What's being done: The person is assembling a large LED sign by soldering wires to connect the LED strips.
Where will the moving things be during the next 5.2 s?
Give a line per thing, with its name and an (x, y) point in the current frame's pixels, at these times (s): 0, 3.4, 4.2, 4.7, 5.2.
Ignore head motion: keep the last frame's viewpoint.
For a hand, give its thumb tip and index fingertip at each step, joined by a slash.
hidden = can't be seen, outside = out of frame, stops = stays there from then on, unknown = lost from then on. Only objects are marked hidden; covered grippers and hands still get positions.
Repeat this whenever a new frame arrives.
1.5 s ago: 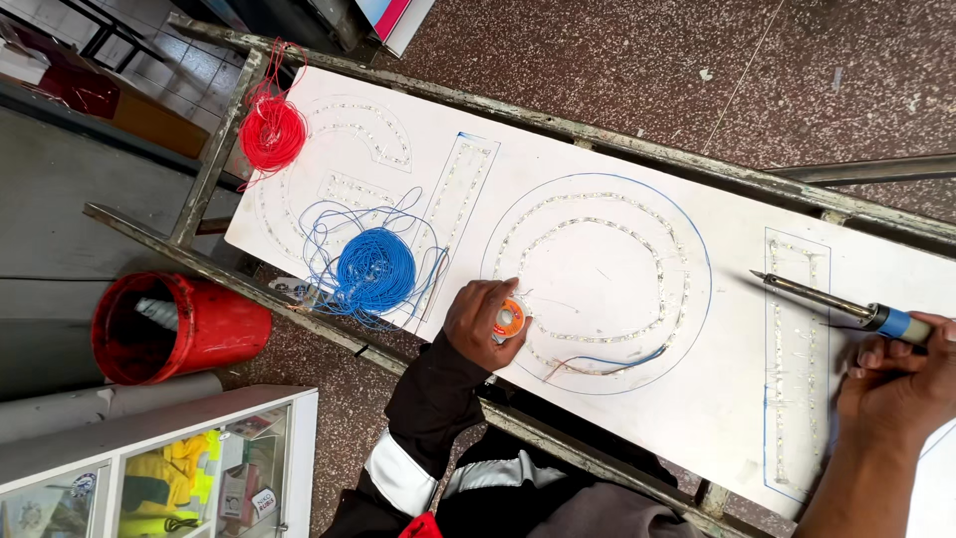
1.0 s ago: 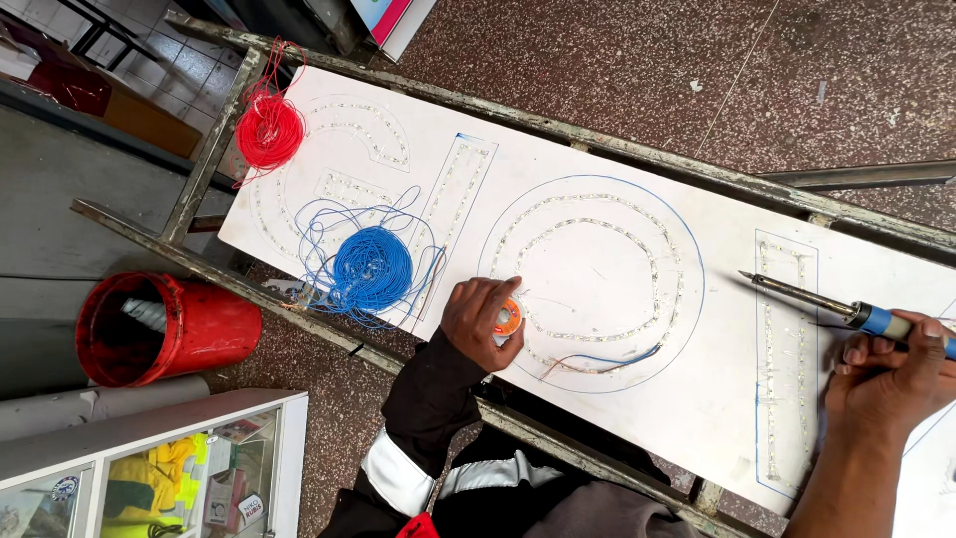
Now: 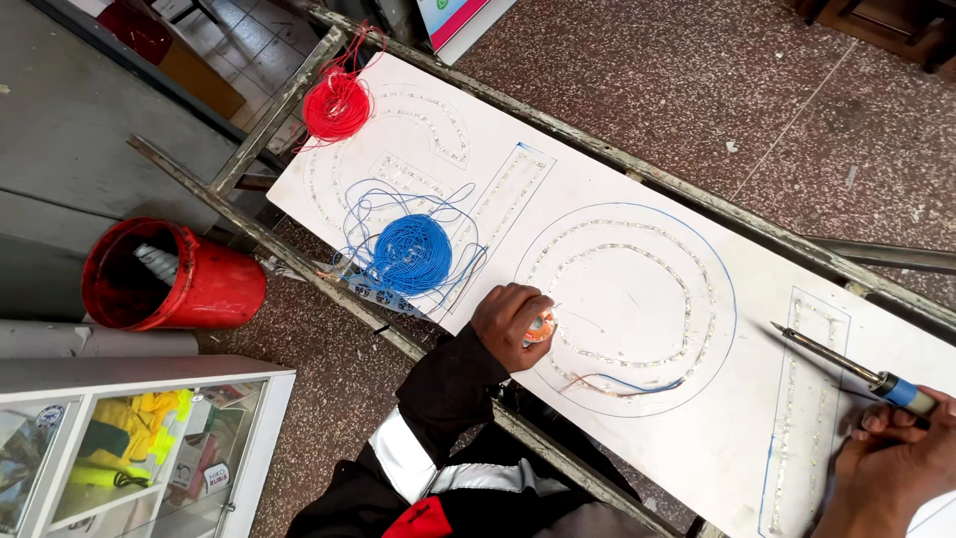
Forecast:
orange solder spool: (538, 324) outside outside outside outside
left hand: (548, 331)/(549, 305) outside outside outside unknown

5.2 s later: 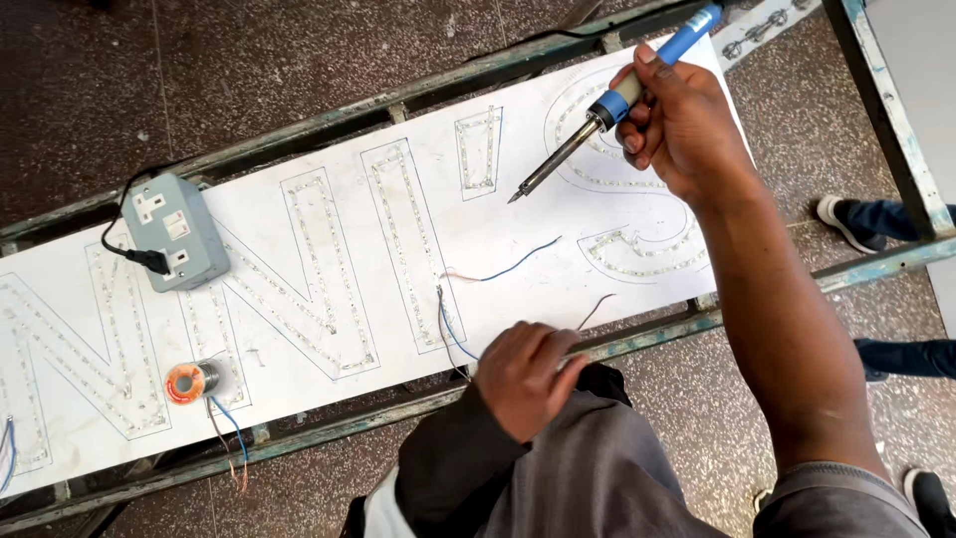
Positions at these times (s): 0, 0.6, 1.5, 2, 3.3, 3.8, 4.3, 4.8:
blue-handled soldering iron: (602, 115) (672, 111) (754, 64) (757, 48) (723, 57) stops
short brown wire: (595, 309) (583, 313) (559, 262) hidden (683, 208) hidden hidden hidden
short blue wire: (508, 269) (508, 269) (511, 281) (605, 287) (628, 235) stops
left hand: (584, 362)/(570, 340) (566, 311)/(568, 311) (570, 245)/(566, 244) (649, 211)/(649, 204) (690, 230)/(670, 203) (767, 203)/(754, 185) (752, 201)/(731, 196) (755, 197)/(736, 190)
right hand: (640, 48)/(620, 91) (710, 57)/(689, 91) (790, 3)/(762, 37) outside/(757, 21) outside/(716, 32) stops

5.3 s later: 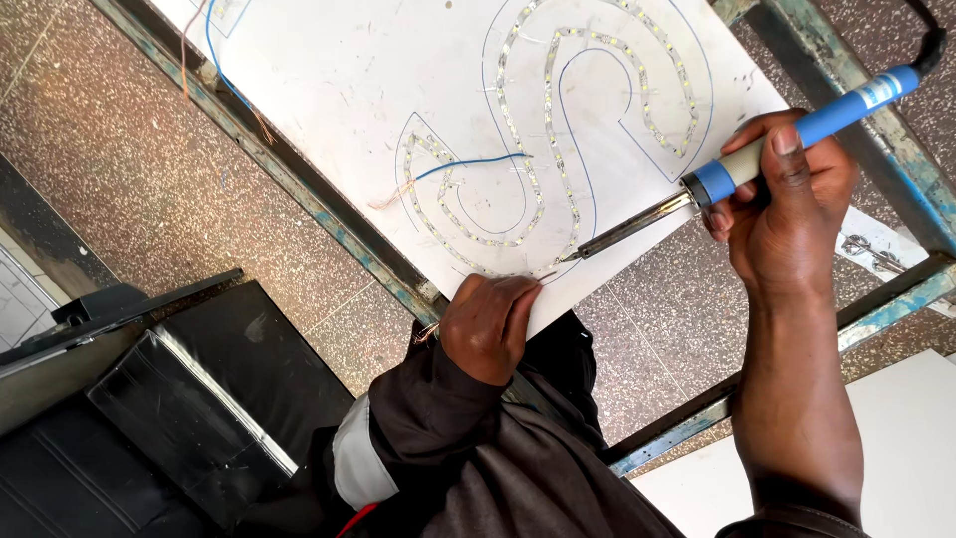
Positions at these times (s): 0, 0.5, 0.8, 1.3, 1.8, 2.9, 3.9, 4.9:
blue-handled soldering iron: (698, 190) (697, 198) (713, 190) (715, 188) (713, 188) (694, 192) (679, 196) (675, 197)
left hand: (534, 294)/(534, 283) (531, 295)/(528, 286) (536, 314)/(535, 279) (521, 318)/(528, 284) (523, 312)/(533, 296) (544, 281)/(534, 285) stops
right hand: (780, 128)/(736, 153) (772, 134)/(729, 160) (794, 123)/(745, 154) (796, 124)/(750, 156) (795, 121)/(749, 154) (765, 127)/(727, 155) (739, 129)/(718, 163) (734, 128)/(710, 167)

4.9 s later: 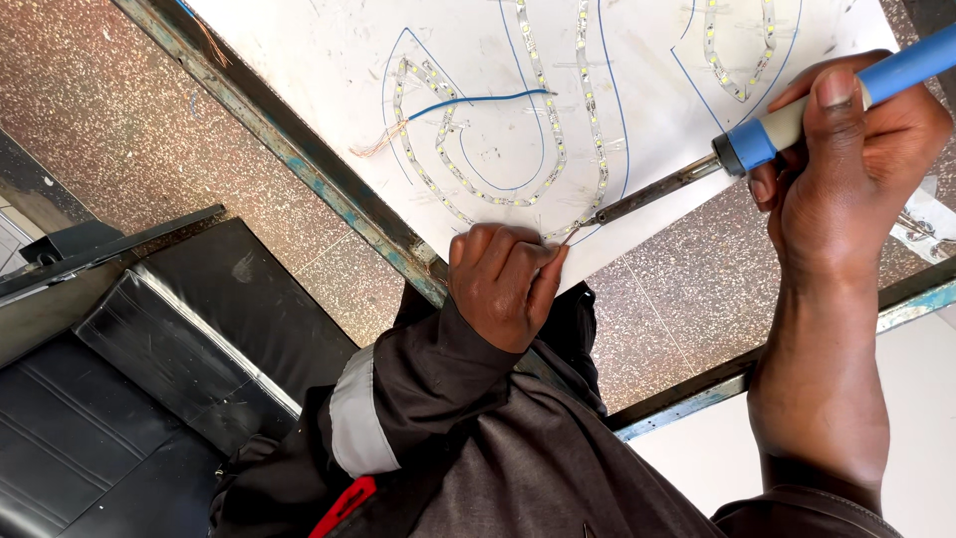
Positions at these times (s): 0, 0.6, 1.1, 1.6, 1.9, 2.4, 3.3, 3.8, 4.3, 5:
right hand: (832, 66)/(779, 116) (832, 67)/(781, 115) (834, 68)/(791, 116) (833, 69)/(790, 114) (835, 68)/(790, 115) (845, 75)/(786, 120) (847, 79)/(794, 127) (841, 80)/(793, 125) stops

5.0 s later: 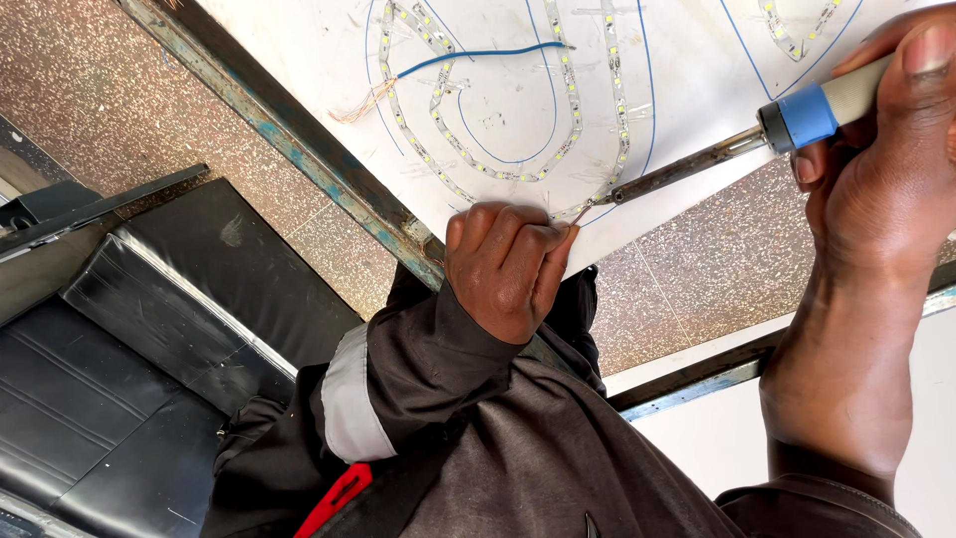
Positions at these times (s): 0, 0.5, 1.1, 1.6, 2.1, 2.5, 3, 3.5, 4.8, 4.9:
blue-handled soldering iron: (778, 127) (801, 125) (807, 123) (808, 123) (805, 125) (805, 126) (811, 129) (814, 135) (834, 128) (835, 129)
short brown wire: (578, 218) (579, 218) (584, 215) (586, 212) (585, 214) (586, 217) (536, 259) (512, 271) (595, 252) (595, 252)
short blue wire: (451, 55) (451, 55) (451, 55) (451, 55) (451, 55) (451, 55) (451, 55) (451, 55) (485, 86) (474, 85)
left hand: (572, 226)/(553, 242) (572, 226)/(553, 241) (572, 224)/(553, 242) (569, 224)/(554, 239) (569, 221)/(555, 237) (570, 223)/(555, 237) (505, 274)/(496, 270) (442, 312)/(427, 315) (500, 78)/(540, 71) (476, 87)/(534, 56)
right hand: (932, 38)/(851, 87) (955, 40)/(875, 87) outside/(880, 79) outside/(879, 84) outside/(879, 86) outside/(875, 88) (954, 50)/(882, 79) outside/(885, 83) outside/(908, 88) outside/(911, 87)

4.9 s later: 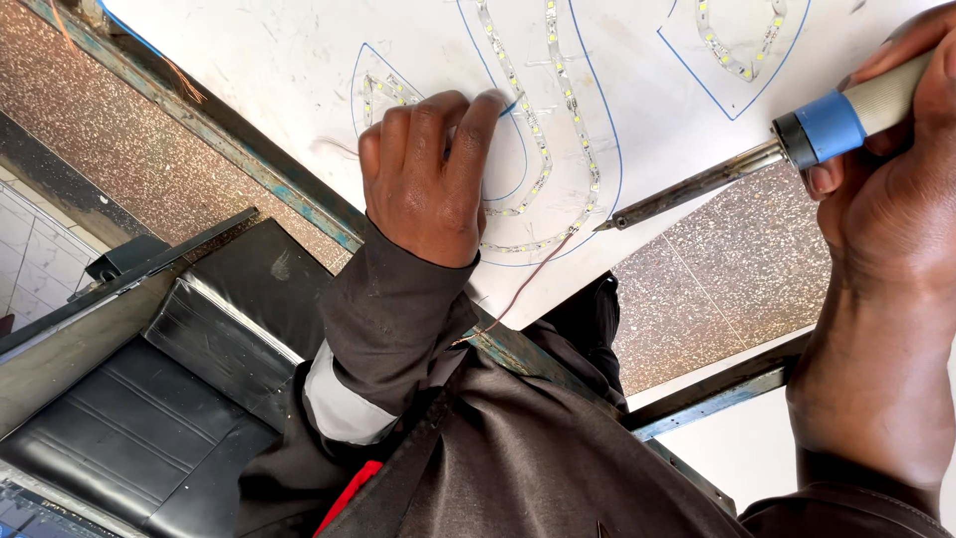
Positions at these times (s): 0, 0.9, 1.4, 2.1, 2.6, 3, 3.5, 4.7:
blue-handled soldering iron: (796, 139) (795, 135) (800, 128) (793, 130) (789, 131) (778, 138) (769, 139) (770, 138)
short blue wire: (451, 131) (384, 307) (439, 307) (482, 295) (484, 305) (501, 258) (524, 270) (504, 277)
left hand: (444, 140)/(492, 106) (369, 310)/(402, 325) (471, 290)/(481, 285) (526, 286)/(509, 257) (520, 291)/(521, 282) (504, 277)/(510, 233) (511, 272)/(531, 268) (514, 277)/(513, 258)
right hand: outside/(870, 90) (928, 47)/(866, 82) (926, 51)/(870, 77) (931, 50)/(860, 78) (915, 50)/(858, 81) (923, 44)/(852, 89) (908, 47)/(838, 92) (912, 45)/(836, 90)

